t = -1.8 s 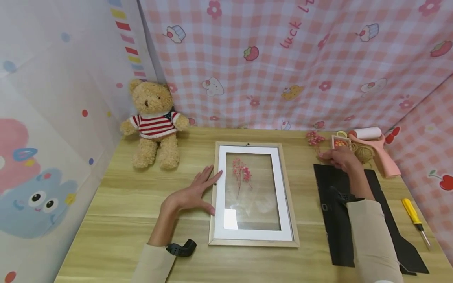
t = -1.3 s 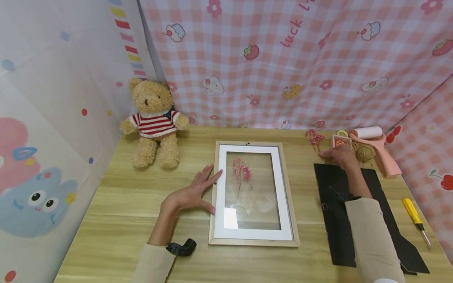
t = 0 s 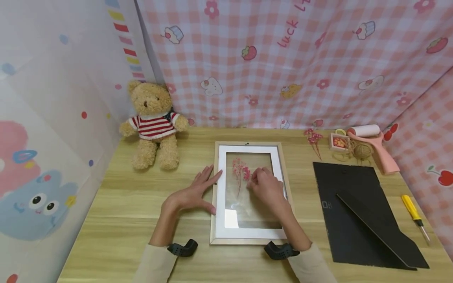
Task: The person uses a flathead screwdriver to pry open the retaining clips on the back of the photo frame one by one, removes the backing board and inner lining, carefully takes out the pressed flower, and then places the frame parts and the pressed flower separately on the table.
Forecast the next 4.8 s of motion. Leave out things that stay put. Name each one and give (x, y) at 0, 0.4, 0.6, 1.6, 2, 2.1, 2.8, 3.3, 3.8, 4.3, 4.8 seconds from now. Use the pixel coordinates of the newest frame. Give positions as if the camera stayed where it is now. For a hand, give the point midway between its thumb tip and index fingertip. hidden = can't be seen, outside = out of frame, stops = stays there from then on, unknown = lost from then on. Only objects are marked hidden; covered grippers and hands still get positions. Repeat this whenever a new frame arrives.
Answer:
small deep pink pressed flower sprig: (247, 175) (244, 175) (246, 175) (265, 159) (298, 144) (304, 143) stops
right hand: (250, 181) (247, 185) (248, 185) (265, 170) (294, 155) (298, 154) (306, 153) (295, 147) (249, 176) (238, 183) (236, 183)

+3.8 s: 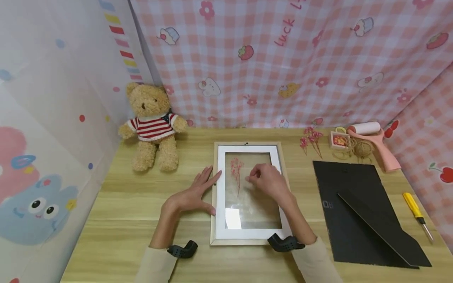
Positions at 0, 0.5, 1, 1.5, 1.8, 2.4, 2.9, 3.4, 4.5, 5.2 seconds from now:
pale pink pressed flower sprig: (236, 169) (236, 169) (231, 169) (231, 171) (240, 159) (286, 147) (293, 141) stops
right hand: (248, 176) (237, 183) (236, 184) (238, 184) (247, 176) (285, 159) (296, 153) (297, 147) (276, 171) (272, 173)

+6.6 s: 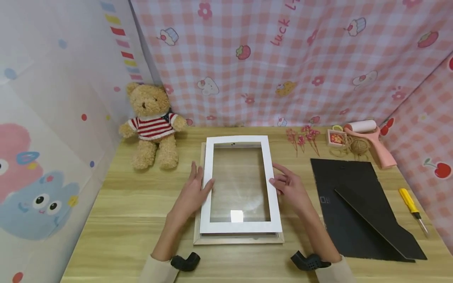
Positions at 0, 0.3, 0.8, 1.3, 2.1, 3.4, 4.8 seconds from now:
white paper mat border: (239, 183) (249, 182) (291, 188) (318, 196) (321, 202) (317, 204) (317, 204)
left hand: (208, 170) (215, 166) (252, 167) (283, 174) (289, 185) (206, 162) (204, 166)
right hand: (267, 170) (278, 172) (319, 181) (345, 191) (345, 196) (288, 168) (267, 171)

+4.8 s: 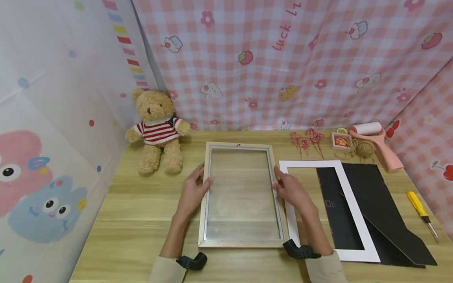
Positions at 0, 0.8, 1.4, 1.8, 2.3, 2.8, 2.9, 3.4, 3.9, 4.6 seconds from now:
left hand: (208, 170) (205, 172) (206, 171) (209, 170) (211, 169) (211, 170) (211, 170) (211, 172) (210, 170) (200, 165)

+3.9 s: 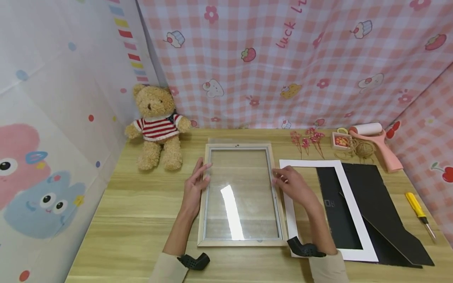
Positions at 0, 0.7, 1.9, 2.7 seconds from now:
clear plastic pane: (240, 189) (238, 188) (158, 217) hidden
left hand: (210, 168) (200, 163) (129, 195) unknown
right hand: (269, 174) (269, 172) (191, 207) unknown

